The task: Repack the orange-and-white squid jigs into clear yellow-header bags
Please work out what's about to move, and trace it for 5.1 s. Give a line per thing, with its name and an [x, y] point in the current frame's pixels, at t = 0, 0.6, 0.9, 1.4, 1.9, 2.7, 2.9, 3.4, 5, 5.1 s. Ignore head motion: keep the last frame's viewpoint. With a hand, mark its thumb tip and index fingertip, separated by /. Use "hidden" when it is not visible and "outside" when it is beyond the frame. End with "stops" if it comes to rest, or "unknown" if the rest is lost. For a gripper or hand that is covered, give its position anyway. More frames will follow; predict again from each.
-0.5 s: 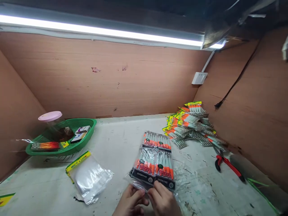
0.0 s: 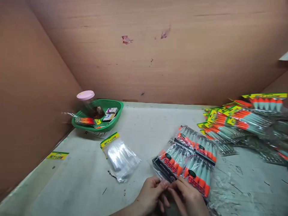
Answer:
clear-wrapped bundle of squid jig packets: [188, 161] [180, 158] [180, 158] [180, 157] [181, 155] [189, 155] [185, 158] [187, 152] [174, 176] [173, 176]
left hand: [169, 181]/[168, 187] [164, 176]/[164, 183] [167, 177]/[166, 184] [167, 174]/[165, 182] [164, 176]/[160, 181] [145, 153]/[147, 159] [148, 151]/[147, 157] [143, 151]/[141, 158] [128, 182]/[129, 188] [128, 180]/[130, 186]
right hand: [172, 186]/[170, 194] [167, 182]/[168, 186] [168, 180]/[170, 186] [168, 175]/[170, 187] [174, 172]/[173, 180] [156, 154]/[153, 154] [166, 145]/[167, 146] [206, 133]/[206, 136] [206, 142]/[213, 151] [205, 142]/[213, 150]

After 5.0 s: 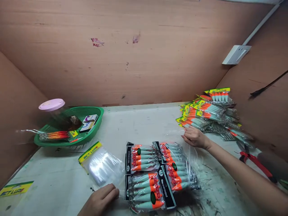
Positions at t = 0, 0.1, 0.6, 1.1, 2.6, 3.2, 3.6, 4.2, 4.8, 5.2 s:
clear-wrapped bundle of squid jig packets: [158, 174] [157, 174] [154, 183] stops
black-header squid jig packet: hidden hidden outside outside [132, 157] [129, 133] [133, 112] [128, 111] hidden hidden
left hand: [114, 195]/[116, 200] [114, 193]/[117, 198] outside outside [125, 146]/[124, 148] [124, 127]/[124, 129] [126, 108]/[126, 111] [126, 112]/[124, 110] [125, 151]/[128, 137] [122, 153]/[126, 152]
right hand: [183, 135]/[189, 142] [182, 135]/[189, 141] [207, 180]/[203, 177] outside [159, 149]/[158, 155] [151, 126]/[152, 130] [148, 104]/[146, 107] [150, 100]/[150, 104] [146, 141]/[145, 136] [145, 139]/[144, 138]

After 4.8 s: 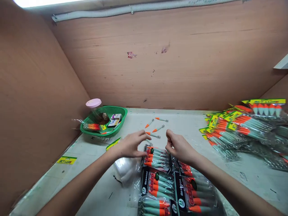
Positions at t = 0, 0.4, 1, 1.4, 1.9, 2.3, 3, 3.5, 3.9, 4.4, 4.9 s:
black-header squid jig packet: [157, 157] [154, 155] [156, 148] [157, 153] [155, 157] [156, 157] [155, 136] [143, 131] [133, 125] [131, 126] [148, 137]
black-header squid jig packet: hidden hidden [152, 164] [152, 164] [152, 164] [152, 164] [152, 164] [152, 164] [153, 161] [162, 136] [168, 152]
left hand: [146, 150]/[149, 138] [143, 151]/[146, 151] [148, 141]/[149, 145] [149, 141]/[151, 144] [151, 136]/[151, 142] [152, 138]/[152, 143] [154, 138]/[154, 130] [145, 119]/[143, 120] [136, 112]/[130, 117] [136, 129]/[142, 120] [159, 147]/[162, 130]
right hand: [167, 145]/[166, 139] [166, 142]/[165, 142] [167, 142]/[170, 146] [164, 146]/[167, 149] [166, 150]/[163, 149] [167, 152]/[168, 157] [165, 128]/[167, 132] [157, 119]/[157, 119] [170, 166]/[172, 171] [172, 133]/[175, 136] [175, 138]/[178, 139]

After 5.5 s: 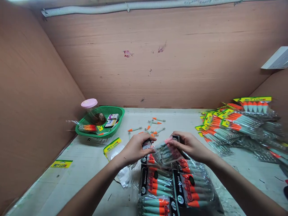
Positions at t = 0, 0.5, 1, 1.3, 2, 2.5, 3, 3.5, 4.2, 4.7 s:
black-header squid jig packet: [167, 152] [170, 152] [175, 167] [176, 168] [159, 120] [155, 113] [177, 118] [180, 127] [182, 137] [183, 143]
left hand: [157, 151]/[158, 143] [150, 150]/[152, 152] [162, 167]/[162, 170] [166, 176]/[169, 179] [138, 135]/[144, 131] [144, 155]/[143, 147] [143, 147]/[142, 147] [145, 150]/[147, 148] [137, 156]/[141, 158] [141, 159]/[145, 161]
right hand: [168, 141]/[169, 145] [170, 139]/[173, 144] [169, 151]/[175, 158] [172, 149]/[178, 154] [161, 112]/[160, 112] [154, 101]/[156, 104] [178, 113]/[183, 114] [170, 128]/[173, 124] [165, 158]/[163, 160] [170, 141]/[171, 148]

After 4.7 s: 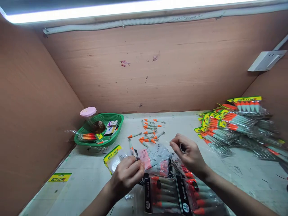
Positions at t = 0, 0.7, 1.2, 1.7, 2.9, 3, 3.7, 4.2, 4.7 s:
black-header squid jig packet: [153, 157] [145, 134] [133, 122] hidden hidden hidden hidden hidden hidden
black-header squid jig packet: hidden [157, 165] [157, 165] [158, 166] [161, 156] [162, 155] [168, 161] [172, 147] [157, 129]
left hand: [142, 166]/[146, 168] [140, 130]/[137, 133] [130, 117]/[125, 122] [147, 164]/[145, 159] [144, 155]/[148, 157] [144, 156]/[147, 159] [149, 157]/[153, 162] [150, 157]/[146, 147] [141, 141]/[144, 140]
right hand: [169, 146]/[171, 153] [153, 121]/[155, 123] [153, 134]/[156, 133] [149, 155]/[151, 153] [169, 151]/[171, 157] [169, 149]/[172, 154] [170, 150]/[176, 154] [172, 135]/[174, 138] unknown

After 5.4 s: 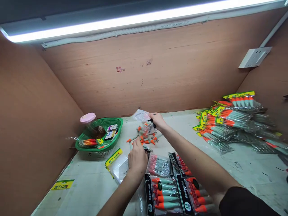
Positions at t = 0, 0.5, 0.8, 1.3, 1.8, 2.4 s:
black-header squid jig packet: [144, 116] [170, 117] [173, 129] [172, 136] [170, 145] [172, 126]
black-header squid jig packet: [158, 165] [158, 165] [158, 162] [139, 148] [139, 154] [145, 143]
left hand: [142, 151]/[144, 141] [145, 159]/[146, 157] [161, 159]/[157, 157] [140, 146]/[140, 147] [139, 153]/[140, 149] [151, 153]/[147, 140]
right hand: [146, 114]/[147, 114] [167, 117]/[167, 116] [168, 132]/[166, 128] [171, 145]/[172, 148] [157, 145]/[158, 149] [163, 124]/[166, 127]

